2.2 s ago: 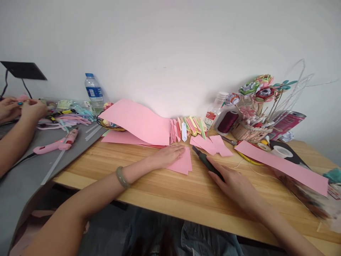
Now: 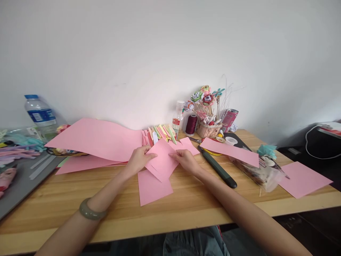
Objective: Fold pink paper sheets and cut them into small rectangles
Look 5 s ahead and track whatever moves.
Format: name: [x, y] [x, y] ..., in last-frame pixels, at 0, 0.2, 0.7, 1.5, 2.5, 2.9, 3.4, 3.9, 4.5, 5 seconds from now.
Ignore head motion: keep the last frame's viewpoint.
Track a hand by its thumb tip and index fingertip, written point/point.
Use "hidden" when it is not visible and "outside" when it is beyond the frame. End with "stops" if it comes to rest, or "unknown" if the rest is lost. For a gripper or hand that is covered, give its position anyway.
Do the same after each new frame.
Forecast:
small pink paper sheet: [163, 158] [164, 155] [163, 155] [177, 191] [182, 201] [182, 201] [182, 202] [180, 185] [175, 166] [176, 166]
small pink paper sheet: [155, 171] [156, 171] [144, 170] [129, 167] stops
left hand: [157, 154]/[154, 153] [157, 154]/[155, 153] [148, 153]/[147, 153] [174, 229]/[174, 196] [166, 202]/[170, 207] [167, 201]/[170, 206] [166, 200]/[169, 206] [164, 187]/[167, 194] [166, 168]/[168, 173] [165, 167]/[167, 173]
right hand: [169, 154]/[173, 159] [171, 152]/[172, 154] [174, 148]/[177, 154] [191, 201]/[183, 198] [195, 205]/[192, 202] [195, 205]/[191, 200] [194, 205]/[191, 198] [192, 186]/[188, 187] [186, 167]/[184, 169] [187, 166]/[184, 170]

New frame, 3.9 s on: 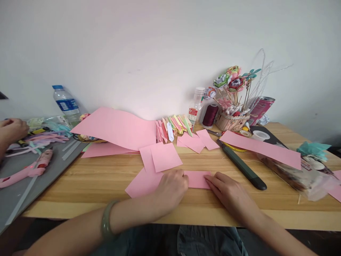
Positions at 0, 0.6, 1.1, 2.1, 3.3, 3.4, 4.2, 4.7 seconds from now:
small pink paper sheet: [197, 179] [190, 160] [191, 160] [193, 159] [188, 143] stops
left hand: [179, 180]/[182, 187] [181, 160]/[183, 166] [180, 160]/[182, 166] [183, 162]/[189, 163] [179, 143]/[175, 146] [178, 142]/[174, 144] [176, 142]/[173, 140] [177, 143]/[174, 140]
right hand: [210, 182]/[205, 182] [204, 162]/[200, 163] [204, 161]/[201, 164] [205, 159]/[203, 156] [200, 136]/[197, 138] [199, 137]/[198, 140] [199, 140]/[200, 145] [200, 140]/[201, 145]

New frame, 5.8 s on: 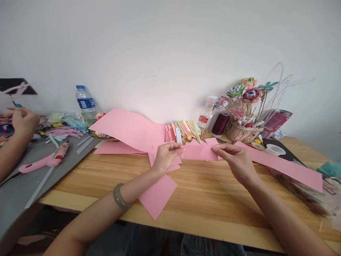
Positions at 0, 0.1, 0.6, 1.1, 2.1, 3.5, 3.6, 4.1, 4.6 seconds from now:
dark green utility knife: [256, 180] [256, 180] [256, 180] [256, 180] [256, 180] [256, 180] [256, 180] [256, 180] [246, 170]
small pink paper sheet: [198, 152] [198, 152] [199, 152] [198, 152] [201, 172] [198, 173] [198, 173] [199, 172] [201, 174]
left hand: [187, 150]/[183, 148] [187, 150]/[184, 148] [186, 148]/[183, 148] [187, 152]/[184, 152] [190, 172]/[194, 176] [190, 174]/[194, 176] [186, 173]/[191, 175] [183, 173]/[186, 176] [190, 163]/[192, 167]
right hand: [213, 149]/[212, 151] [212, 149]/[212, 151] [215, 148]/[213, 148] [218, 153]/[215, 153] [213, 178]/[211, 180] [208, 175]/[208, 172] [208, 175]/[210, 172] [209, 174]/[220, 176] [239, 171]/[246, 165]

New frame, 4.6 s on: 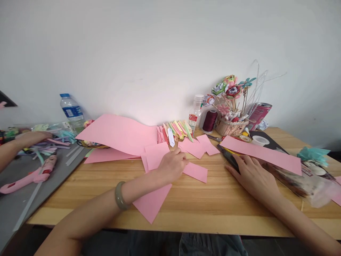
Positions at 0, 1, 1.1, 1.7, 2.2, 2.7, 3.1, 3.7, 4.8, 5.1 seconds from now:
dark green utility knife: [234, 163] [222, 200] [222, 200] [222, 199] [218, 200] [219, 196] [213, 185] [201, 166] [230, 181] [240, 175]
small pink paper sheet: [194, 171] [189, 170] [189, 170] [190, 170] [191, 170] [190, 170] [190, 170] [189, 169] [199, 179] [198, 147]
left hand: [183, 162]/[186, 166] [184, 165]/[194, 170] [184, 164]/[194, 169] [193, 174]/[194, 159] [194, 177]/[193, 159] [194, 177]/[193, 160] [194, 178]/[192, 160] [194, 178]/[189, 154] [193, 172]/[188, 167] [187, 140]/[184, 134]
right hand: [230, 164]/[235, 158] [243, 210]/[217, 193] [242, 212]/[216, 195] [246, 211]/[215, 192] [225, 208]/[212, 189] [225, 204]/[212, 186] [217, 192]/[207, 176] [206, 171]/[199, 159] [232, 185]/[224, 169] [242, 182]/[237, 164]

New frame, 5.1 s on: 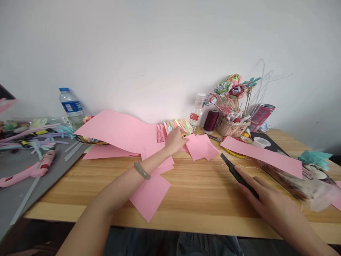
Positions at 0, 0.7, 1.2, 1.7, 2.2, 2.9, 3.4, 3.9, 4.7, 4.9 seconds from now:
dark green utility knife: [240, 176] [232, 165] [247, 178] stops
small pink paper sheet: [158, 154] [158, 154] [191, 177] [197, 186] [197, 191] [198, 173] [190, 154] [191, 161] [193, 164] [193, 164]
left hand: [187, 139]/[184, 133] [161, 163]/[164, 166] [194, 182]/[199, 174] [191, 196]/[186, 198] [184, 192]/[187, 190] [185, 171]/[185, 174] [189, 160]/[188, 156] [189, 151]/[188, 147] [188, 153]/[187, 152] [187, 153]/[187, 153]
right hand: [242, 184]/[237, 165] [235, 170]/[232, 158] [215, 185]/[209, 163] [215, 196]/[206, 196] [209, 191]/[208, 174] [207, 177]/[204, 179] [193, 150]/[194, 152] [191, 155]/[192, 161] [194, 157]/[190, 159] [195, 157]/[191, 160]

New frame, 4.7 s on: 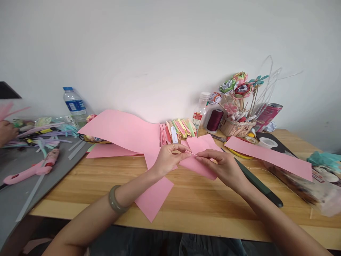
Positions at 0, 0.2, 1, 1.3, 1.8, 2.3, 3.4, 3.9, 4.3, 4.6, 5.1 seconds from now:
small pink paper sheet: [197, 164] [197, 165] [197, 160] [202, 160] [200, 176] [199, 176] [199, 177] [199, 177] [200, 177] [201, 178] [195, 177]
left hand: [192, 154]/[191, 153] [191, 154]/[191, 153] [189, 151]/[186, 151] [192, 163]/[190, 163] [188, 183]/[189, 184] [189, 179]/[190, 182] [184, 176]/[196, 184] [187, 177]/[196, 186] [187, 178]/[195, 187] [188, 179]/[196, 188] [184, 183]/[194, 185]
right hand: [198, 158]/[194, 160] [199, 157]/[195, 161] [212, 160]/[211, 156] [220, 167]/[216, 169] [219, 184]/[212, 189] [220, 187]/[212, 186] [220, 188]/[212, 185] [220, 190]/[211, 188] [221, 193]/[212, 189] [217, 185]/[205, 178] [207, 204]/[198, 175]

